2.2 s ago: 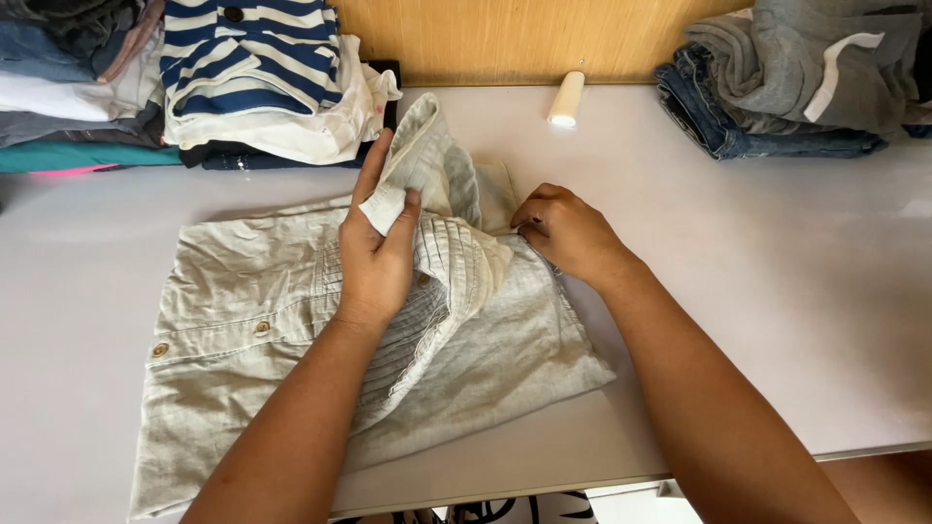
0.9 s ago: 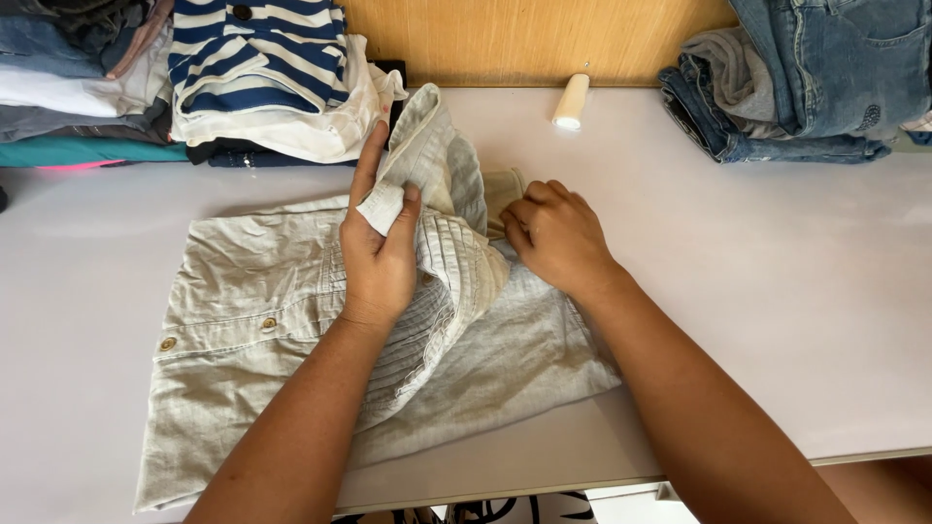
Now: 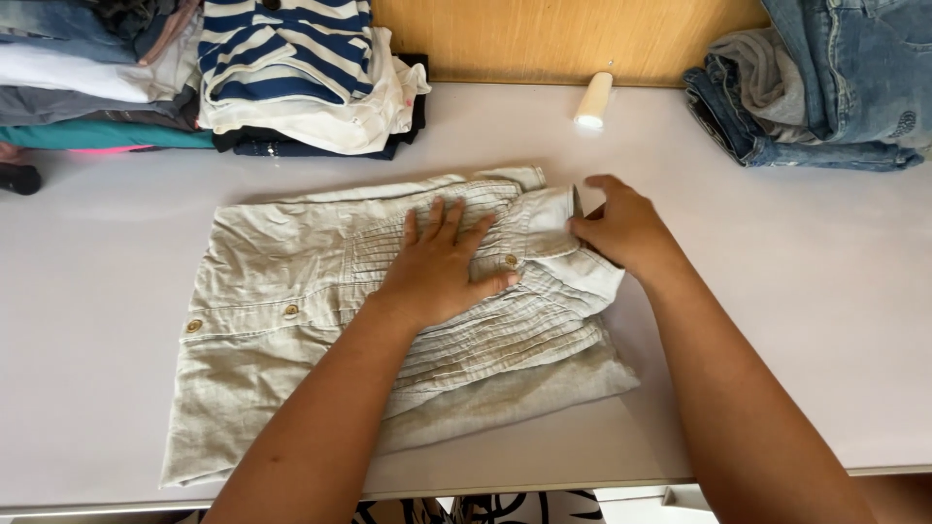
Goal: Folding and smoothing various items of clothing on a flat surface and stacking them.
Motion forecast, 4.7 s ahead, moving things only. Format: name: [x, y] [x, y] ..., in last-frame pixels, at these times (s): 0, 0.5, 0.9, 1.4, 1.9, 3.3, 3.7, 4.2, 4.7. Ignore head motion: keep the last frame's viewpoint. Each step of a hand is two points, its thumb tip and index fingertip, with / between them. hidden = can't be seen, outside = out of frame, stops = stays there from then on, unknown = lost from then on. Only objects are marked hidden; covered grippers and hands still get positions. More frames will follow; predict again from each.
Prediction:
left hand: [516, 278]/[490, 221] [506, 271]/[487, 224] [409, 222]/[394, 199] [376, 211]/[377, 200] [383, 211]/[380, 202] [359, 212]/[327, 188] [314, 201]/[269, 186] [445, 233]/[427, 193] [430, 226]/[420, 198]
right hand: [563, 224]/[588, 185] [489, 243]/[484, 195] [520, 240]/[526, 215] [509, 215]/[494, 188] [433, 203]/[430, 191] [465, 205]/[470, 178] [467, 206]/[470, 175] [471, 203]/[471, 177] [422, 222]/[426, 196]

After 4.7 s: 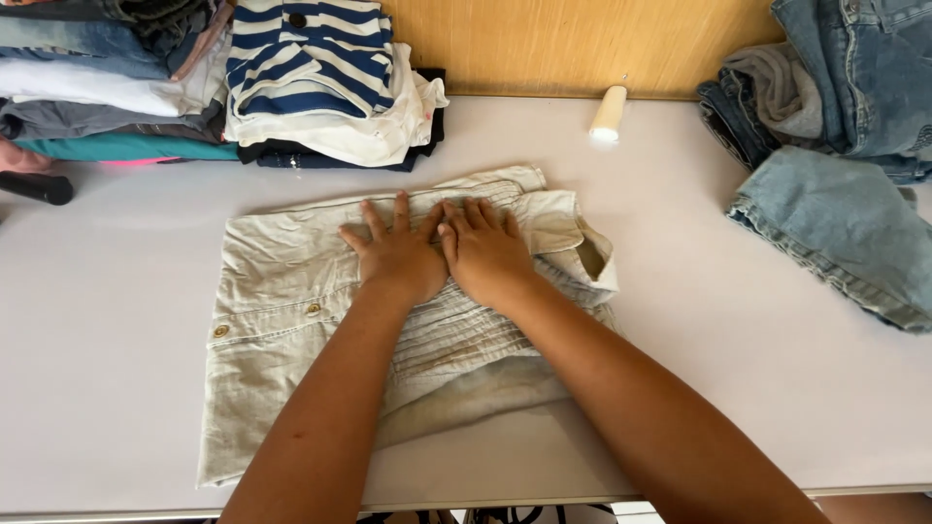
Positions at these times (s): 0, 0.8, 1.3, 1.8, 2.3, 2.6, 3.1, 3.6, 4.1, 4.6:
beige pleated button-up shirt: [408, 317] [408, 317] [408, 313] [405, 314] [401, 312] [403, 312] [399, 314] [402, 315] [422, 306] [429, 303]
left hand: [451, 236]/[440, 208] [456, 229]/[438, 206] [564, 263]/[562, 234] [530, 223]/[528, 206] [541, 229]/[543, 214] [549, 254]/[555, 246] [518, 226]/[540, 213] [504, 238]/[469, 207] [432, 250]/[433, 225] [429, 246]/[423, 217]
right hand: [443, 231]/[446, 206] [600, 205]/[601, 217] [570, 246]/[565, 231] [561, 234]/[556, 207] [559, 240]/[548, 234] [590, 219]/[573, 206] [535, 238]/[528, 220] [528, 258]/[528, 217] [541, 242]/[526, 202] [495, 281]/[466, 251]

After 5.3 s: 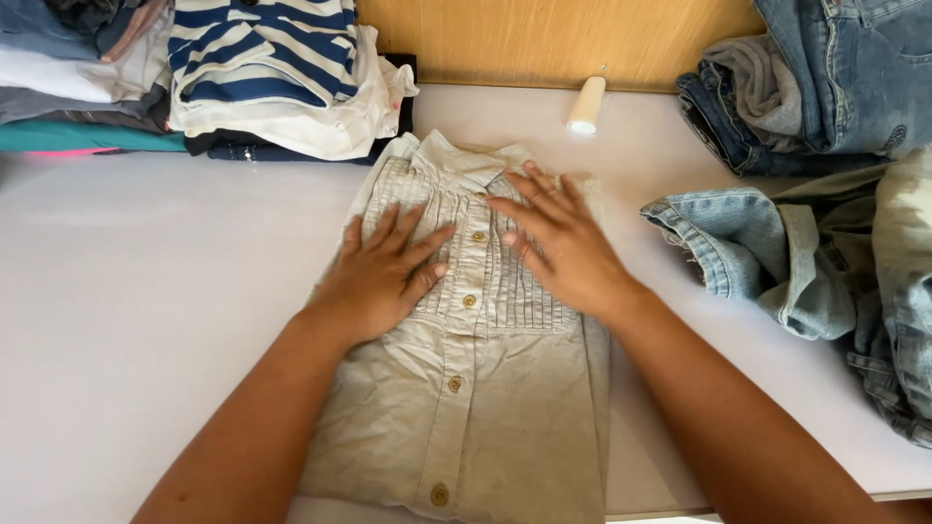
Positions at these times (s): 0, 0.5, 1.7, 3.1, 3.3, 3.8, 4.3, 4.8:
beige pleated button-up shirt: [466, 332] [465, 335] [465, 335] [494, 265] [490, 266] [476, 265] [480, 268] [463, 272]
left hand: [447, 267]/[453, 230] [438, 268]/[443, 230] [431, 269]/[443, 229] [381, 242]/[399, 235] [379, 234]/[395, 226] [373, 228]/[379, 221] [367, 231]/[377, 225] [362, 233]/[361, 229]
right hand: [506, 240]/[483, 207] [463, 295]/[439, 245] [405, 512]/[357, 428] [602, 108]/[534, 169] [604, 214]/[571, 154] [559, 205]/[567, 190] [580, 207]/[608, 159] [466, 288]/[447, 244]

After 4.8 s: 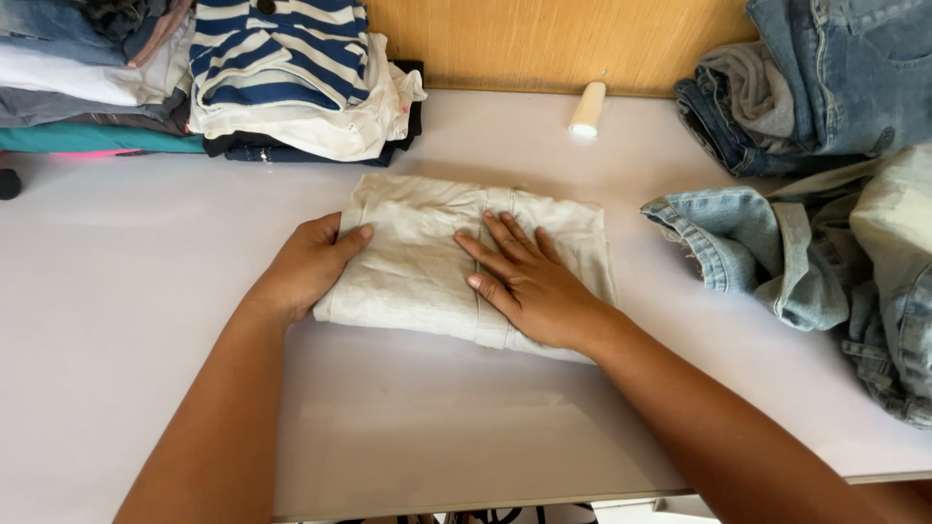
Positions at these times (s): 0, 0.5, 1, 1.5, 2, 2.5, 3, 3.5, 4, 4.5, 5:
beige pleated button-up shirt: [469, 265] [474, 270] [474, 270] [472, 293] [477, 288] [472, 287] [472, 287] [472, 287] [479, 289] [478, 257] [470, 251]
left hand: [374, 226]/[372, 224] [475, 206]/[486, 186] [489, 247]/[471, 210] [378, 222]/[363, 220] [396, 193]/[392, 192] [380, 217]/[366, 195] [493, 246]/[463, 216] [431, 230]/[404, 208] [408, 225]/[382, 203] [290, 132]/[328, 130] [271, 159]/[315, 155]
right hand: [473, 278]/[455, 237] [474, 278]/[468, 244] [530, 241]/[543, 205] [552, 216]/[558, 204] [559, 213]/[558, 209] [558, 204]/[547, 180] [494, 249]/[492, 213] [546, 222]/[557, 198] [479, 386]/[419, 303] [517, 261]/[506, 206] [531, 218]/[519, 228]

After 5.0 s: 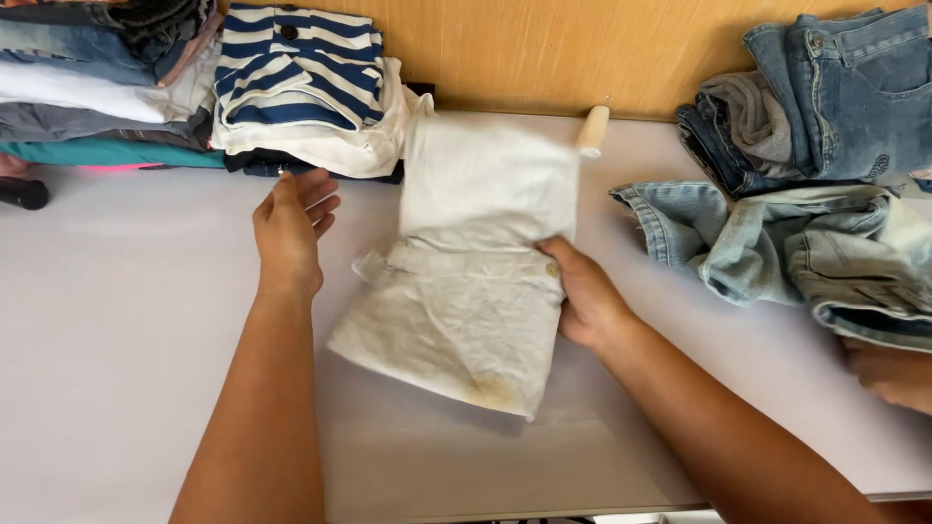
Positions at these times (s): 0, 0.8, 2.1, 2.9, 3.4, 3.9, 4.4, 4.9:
beige pleated button-up shirt: [473, 269] [524, 256] [399, 321] [334, 318] stops
navy and white striped garment: [300, 68] [300, 68] [300, 68] [300, 68] [288, 68] [268, 50] [262, 43] outside
left hand: [286, 179]/[327, 175] [365, 206]/[387, 202] [299, 283]/[290, 250] [314, 203]/[333, 192] [304, 199]/[325, 189] stops
right hand: [533, 239]/[521, 248] [556, 203]/[558, 191] [391, 324]/[371, 280] [370, 93]/[361, 83] [325, 19]/[354, 46] outside outside/[293, 13] outside

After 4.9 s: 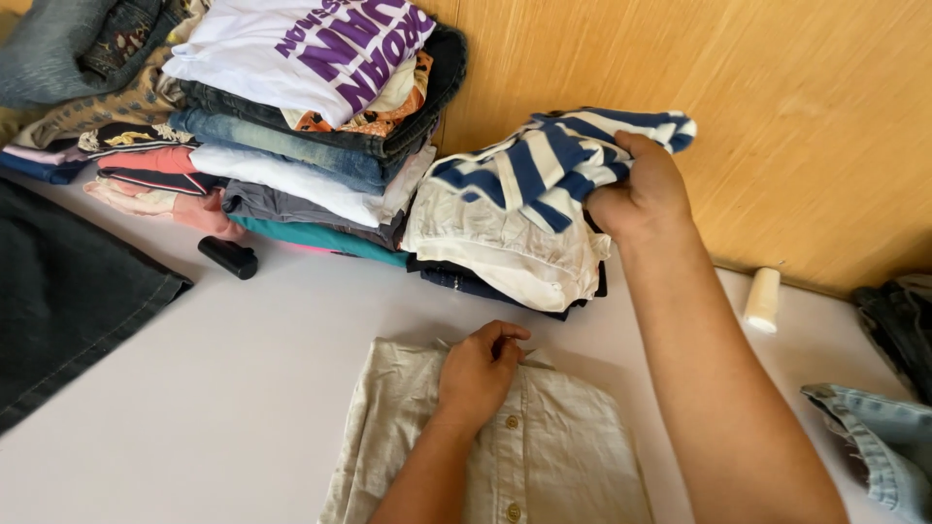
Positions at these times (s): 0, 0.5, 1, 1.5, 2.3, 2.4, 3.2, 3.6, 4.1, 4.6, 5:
navy and white striped garment: [561, 163] [529, 204] [528, 199] [532, 191] [550, 136] [534, 126] [496, 184] stops
left hand: [509, 344]/[526, 340] [493, 355]/[496, 363] [505, 350]/[507, 352] [509, 345]/[522, 340] [507, 346]/[519, 342] [511, 345]/[517, 343] [503, 348]/[506, 346] [506, 355]/[519, 349] [510, 343]/[523, 338] [509, 344]/[524, 334] [444, 380]/[459, 363]
right hand: [608, 122]/[601, 130] [450, 203]/[474, 229] [539, 232]/[515, 249] [572, 202]/[529, 228] [571, 114]/[554, 116] [547, 121]/[537, 117] [492, 208]/[481, 220] [480, 250]/[464, 253] [460, 207]/[461, 191] [524, 458]/[518, 392] [576, 466]/[564, 414]

